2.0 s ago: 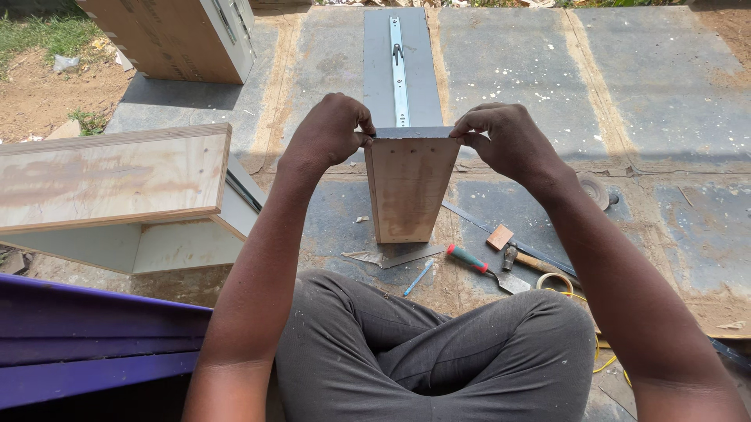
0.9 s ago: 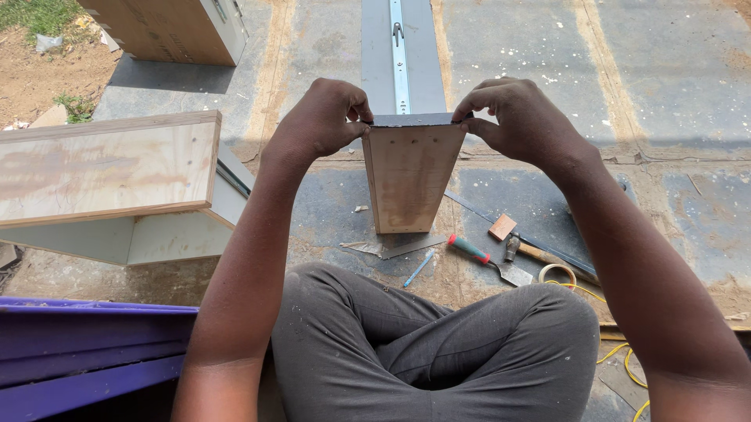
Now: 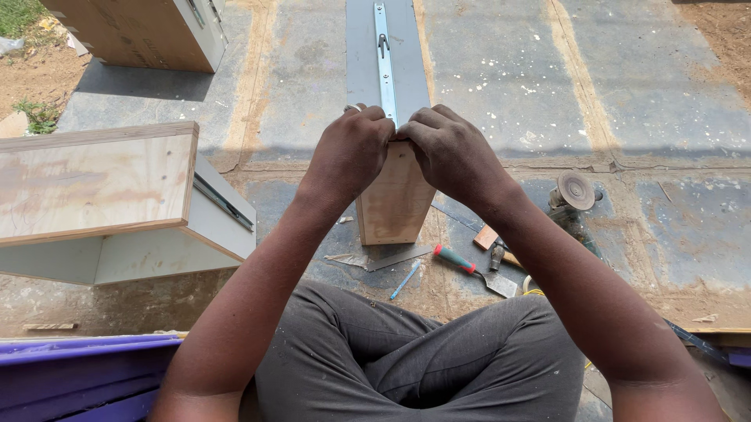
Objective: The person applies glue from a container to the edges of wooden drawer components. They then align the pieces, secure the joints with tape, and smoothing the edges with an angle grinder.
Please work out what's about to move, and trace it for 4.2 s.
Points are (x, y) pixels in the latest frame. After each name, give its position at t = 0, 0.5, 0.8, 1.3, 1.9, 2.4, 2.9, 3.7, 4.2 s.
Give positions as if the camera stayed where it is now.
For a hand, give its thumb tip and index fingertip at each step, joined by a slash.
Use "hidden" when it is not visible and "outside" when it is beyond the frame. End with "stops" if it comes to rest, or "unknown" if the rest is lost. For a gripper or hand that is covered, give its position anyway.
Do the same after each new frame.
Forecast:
short dark edge banding strip: (395, 137) (397, 135) (397, 133) (398, 131) (408, 102) (400, 132) (402, 133) (402, 132) (338, 139)
left hand: (382, 135)/(380, 140) (378, 133)/(379, 142) (382, 131)/(379, 140) (352, 146)/(357, 139) (358, 124)/(359, 114) (353, 147)/(356, 135) (353, 148)/(356, 137) (352, 151)/(356, 134) (334, 169)/(326, 145)
right hand: (408, 143)/(405, 140) (408, 141)/(404, 139) (407, 142)/(404, 139) (446, 144)/(440, 134) (468, 110)/(463, 95) (449, 141)/(442, 129) (447, 145)/(444, 128) (449, 147)/(453, 132) (493, 180)/(498, 168)

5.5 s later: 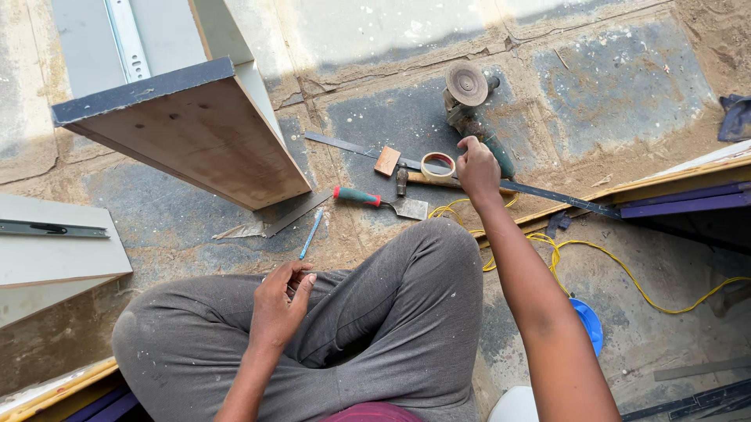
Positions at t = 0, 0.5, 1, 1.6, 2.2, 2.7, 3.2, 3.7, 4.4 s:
masking tape roll: (438, 165) (434, 157) (325, 278) (290, 319) (306, 303) (311, 301) (314, 297) (305, 317) (294, 309)
left hand: (313, 277)/(307, 266) (315, 284)/(311, 272) (306, 266)/(297, 256) (285, 308)/(254, 279) (280, 343)/(265, 329) (279, 337)/(262, 324) (273, 336)/(260, 322) (279, 339)/(271, 325) (280, 306)/(273, 298)
right hand: (461, 154)/(459, 147) (432, 169)/(432, 159) (343, 296)/(329, 284) (311, 355)/(306, 347) (304, 344)/(297, 331) (306, 339)/(293, 327) (308, 338)/(300, 324) (309, 355)/(305, 338) (299, 330)/(300, 305)

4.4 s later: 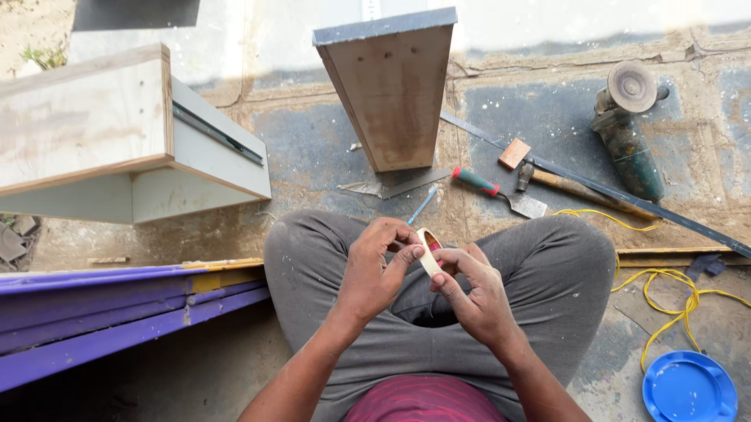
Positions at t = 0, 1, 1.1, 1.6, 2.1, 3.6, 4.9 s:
masking tape roll: (432, 254) (422, 91) (422, 100) (420, 100) (420, 91) (441, 165) (488, 122)
left hand: (423, 247)/(417, 239) outside (436, 1)/outside (432, 20)/(433, 2) (438, 32)/(433, 6) (430, 52)/(419, 14) (348, 87)/(322, 62)
right hand: (432, 274)/(435, 254) (437, 41)/(422, 62) (437, 46)/(423, 64) (434, 39)/(421, 58) (435, 36)/(421, 63) (467, 145)/(456, 133) (488, 108)/(500, 79)

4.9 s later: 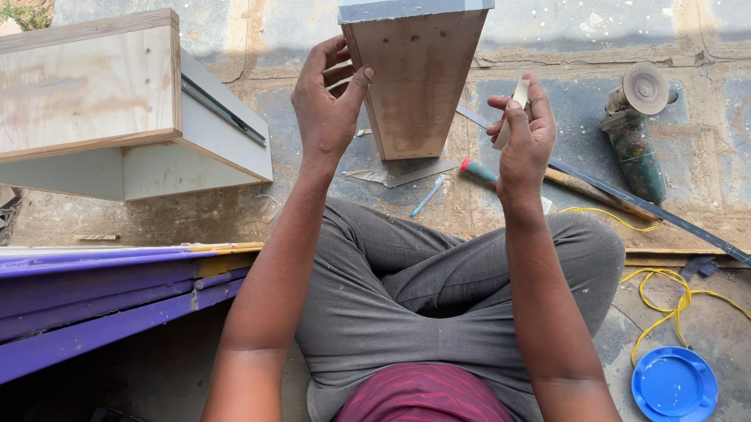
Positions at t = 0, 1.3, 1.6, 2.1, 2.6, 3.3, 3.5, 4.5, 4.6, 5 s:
masking tape roll: (512, 115) (386, 132) (358, 96) (358, 78) (360, 77) (357, 93) (326, 130) (407, 144) (418, 129) (411, 91)
left hand: (375, 69)/(348, 41) (378, 111)/(373, 108) (359, 5)/(349, 5) (369, 3)/(356, 4) (366, 6)/outside (370, 34)/(359, 7) (375, 37)/(359, 10) (393, 39)/outside (412, 53)/(391, 8) (417, 27)/(403, 27)
right hand: (514, 101)/(527, 71) (385, 131)/(396, 81) (368, 64)/(353, 67) (368, 39)/(352, 56) (367, 35)/(347, 54) (374, 46)/(356, 56) (349, 93)/(342, 81) (420, 129)/(404, 97) (425, 124)/(414, 80) (415, 69)/(422, 51)

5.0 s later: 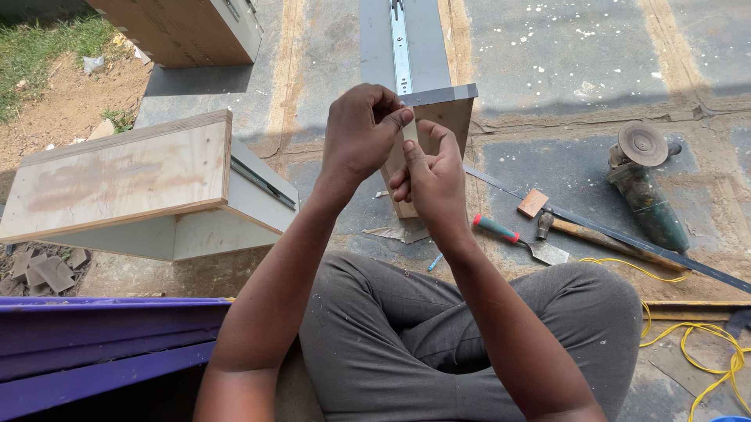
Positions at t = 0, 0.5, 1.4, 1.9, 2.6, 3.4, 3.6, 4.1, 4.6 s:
masking tape roll: (411, 162) (393, 152) (378, 191) (442, 171) (417, 153) (409, 160) (407, 162) (443, 200) (505, 224)
left hand: (411, 115)/(400, 115) (404, 95)/(391, 87) (401, 119)/(391, 99) (450, 162)/(431, 136) (428, 91)/(413, 85) (422, 117)/(410, 101) (422, 116)/(414, 101) (427, 121)/(413, 100) (448, 117)/(449, 91)
right hand: (412, 145)/(418, 131) (401, 121)/(389, 138) (398, 161)/(392, 158) (455, 174)/(457, 125) (426, 122)/(409, 137) (424, 118)/(407, 138) (426, 118)/(409, 137) (468, 174)/(459, 164) (545, 194)/(538, 184)

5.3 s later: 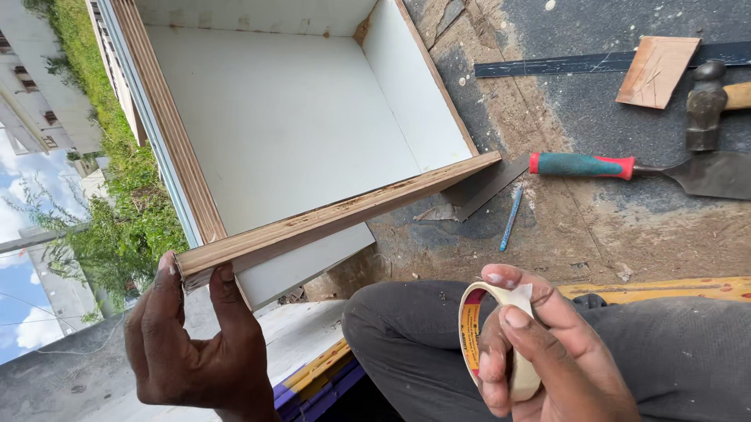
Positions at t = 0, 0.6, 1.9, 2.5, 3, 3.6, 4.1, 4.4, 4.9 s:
masking tape roll: (499, 341) (572, 243) (552, 204) (555, 219) stops
long dark edge banding strip: (716, 54) (716, 54) (716, 54) (716, 54) (716, 54) (716, 54) (716, 54) (716, 54) outside
left hand: (213, 263)/(168, 263) (226, 279)/(181, 272) (218, 259)/(181, 272) (264, 256)/(247, 254) (336, 272)/(333, 259) (493, 339)/(482, 323) outside unknown
right hand: (510, 315)/(488, 279) (588, 233)/(574, 187) (495, 243)/(475, 189) (513, 229)/(530, 190) unknown

